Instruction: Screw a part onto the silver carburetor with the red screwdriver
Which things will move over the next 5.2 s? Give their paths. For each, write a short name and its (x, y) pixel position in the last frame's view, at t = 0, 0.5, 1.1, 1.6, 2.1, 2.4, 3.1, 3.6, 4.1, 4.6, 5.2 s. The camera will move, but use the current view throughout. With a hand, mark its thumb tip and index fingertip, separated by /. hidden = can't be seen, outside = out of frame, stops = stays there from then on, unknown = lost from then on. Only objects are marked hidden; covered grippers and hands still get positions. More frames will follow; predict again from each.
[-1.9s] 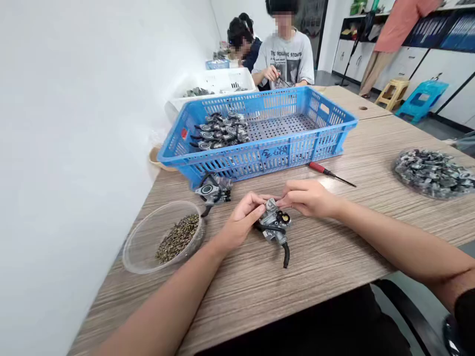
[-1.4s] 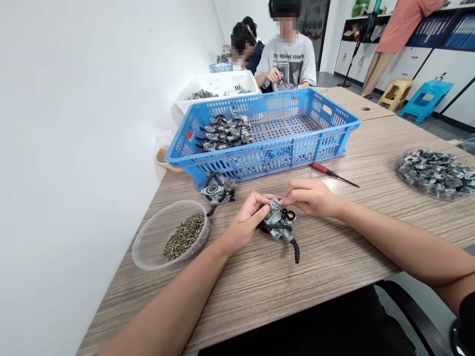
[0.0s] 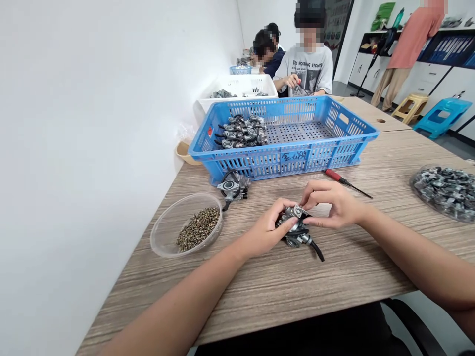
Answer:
red-handled screwdriver: (342, 180) (342, 180) (342, 180) (342, 180) (342, 180) (342, 180) (342, 180) (340, 180) (337, 180) (330, 177) (371, 126)
left hand: (297, 219)/(298, 207) (299, 217)/(298, 209) (297, 217)/(294, 207) (293, 218)/(291, 210) (292, 219)/(291, 208) (293, 219)/(291, 212) (292, 222)/(290, 209) (293, 223)/(292, 213) (293, 221)/(292, 216) (288, 226)/(287, 214) (296, 226)/(290, 214)
right hand: (305, 221)/(306, 214) (298, 216)/(297, 206) (296, 213)/(293, 208) (300, 215)/(294, 208) (299, 215)/(298, 213) (298, 215)/(294, 210) (296, 221)/(292, 213) (314, 185)/(307, 173) (330, 181)/(337, 176) (329, 180)/(328, 181) (361, 132)/(358, 119)

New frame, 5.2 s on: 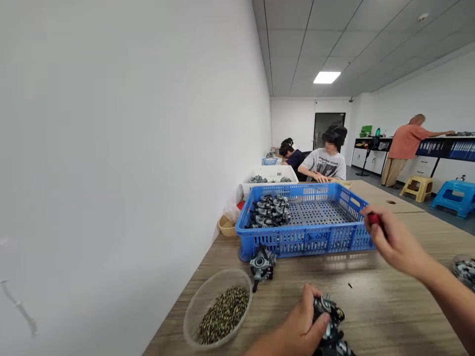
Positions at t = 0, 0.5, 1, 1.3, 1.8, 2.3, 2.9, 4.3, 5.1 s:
red-handled screwdriver: (374, 220) (351, 235) (332, 245) (327, 248) (324, 251) (324, 252) (326, 251) (326, 251) (339, 258)
right hand: (368, 223)/(364, 213) (378, 212)/(377, 225) (342, 229)/(340, 236) (337, 233)/(339, 239) (331, 235)/(337, 242) (333, 241)/(335, 245) (334, 250)/(330, 244) (325, 256)/(328, 250) (349, 261)/(343, 259)

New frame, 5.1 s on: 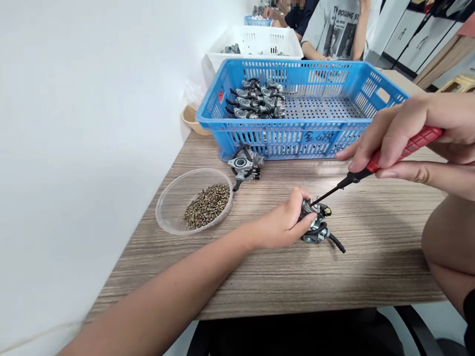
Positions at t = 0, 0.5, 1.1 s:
right hand: (385, 174)/(376, 171) (371, 165)/(378, 165) (360, 174)/(369, 174)

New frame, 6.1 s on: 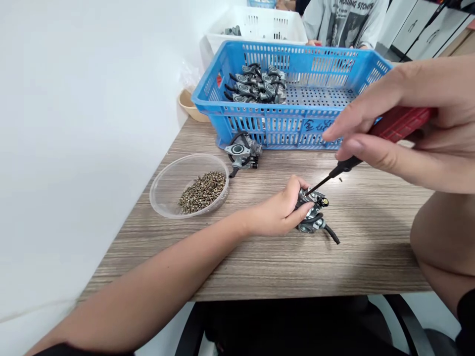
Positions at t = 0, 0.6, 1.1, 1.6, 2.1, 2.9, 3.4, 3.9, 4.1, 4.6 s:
red-handled screwdriver: (367, 148) (360, 142) (362, 147) (357, 137) (364, 146) (361, 142) (363, 141) (360, 141) (366, 151) (364, 150)
right hand: (349, 149)/(333, 149) (358, 136)/(352, 138) (341, 137)/(352, 137) (353, 131)/(350, 125) (362, 154)/(373, 145) (363, 160)/(352, 136) (355, 156)/(356, 134) (353, 154)/(357, 140) (368, 160)/(371, 154) (353, 135)/(379, 142)

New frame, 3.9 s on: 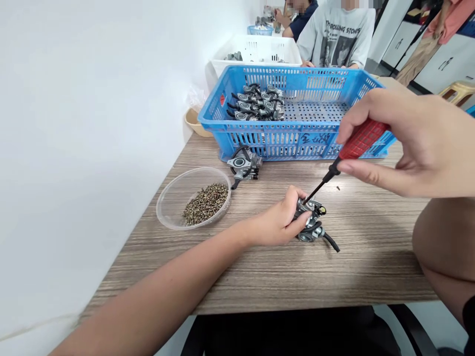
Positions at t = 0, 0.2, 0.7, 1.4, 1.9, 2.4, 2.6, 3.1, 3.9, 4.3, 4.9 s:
red-handled screwdriver: (345, 156) (350, 165) (349, 164) (377, 139) (330, 196) (316, 200) (313, 204) (315, 203) (351, 153) (363, 147) (360, 156)
left hand: (312, 216)/(306, 202) (312, 216)/(306, 202) (310, 216)/(306, 202) (305, 214)/(306, 205) (307, 211)/(309, 203) (307, 216)/(310, 199) (307, 215)/(308, 203) (307, 212)/(312, 196) (301, 210)/(302, 204) (302, 211)/(300, 206) (306, 213)/(300, 211)
right hand: (340, 167)/(343, 155) (353, 172)/(354, 168) (339, 152)/(361, 156) (374, 132)/(369, 114) (325, 209)/(340, 202) (314, 205)/(320, 204) (313, 206)/(315, 204) (313, 206)/(308, 200) (340, 153)/(341, 155) (348, 143)/(356, 149) (342, 154)/(351, 159)

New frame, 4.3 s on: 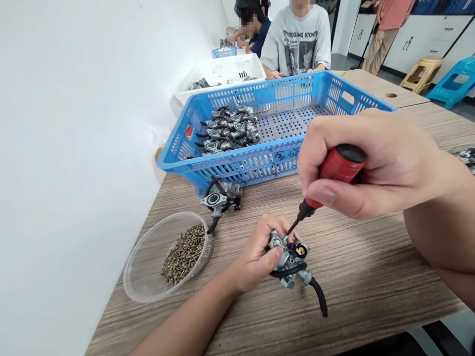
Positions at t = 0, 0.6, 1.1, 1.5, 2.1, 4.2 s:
silver carburetor with black hose: (289, 261) (291, 262) (291, 262) (291, 262) (292, 265) (280, 240)
red-handled screwdriver: (319, 193) (320, 202) (320, 202) (315, 207) (323, 224) (323, 245)
right hand: (298, 194)/(314, 192) (296, 206)/(311, 205) (293, 214)/(292, 201) (308, 217)/(306, 212) (323, 235)/(313, 243) (335, 240)/(338, 259)

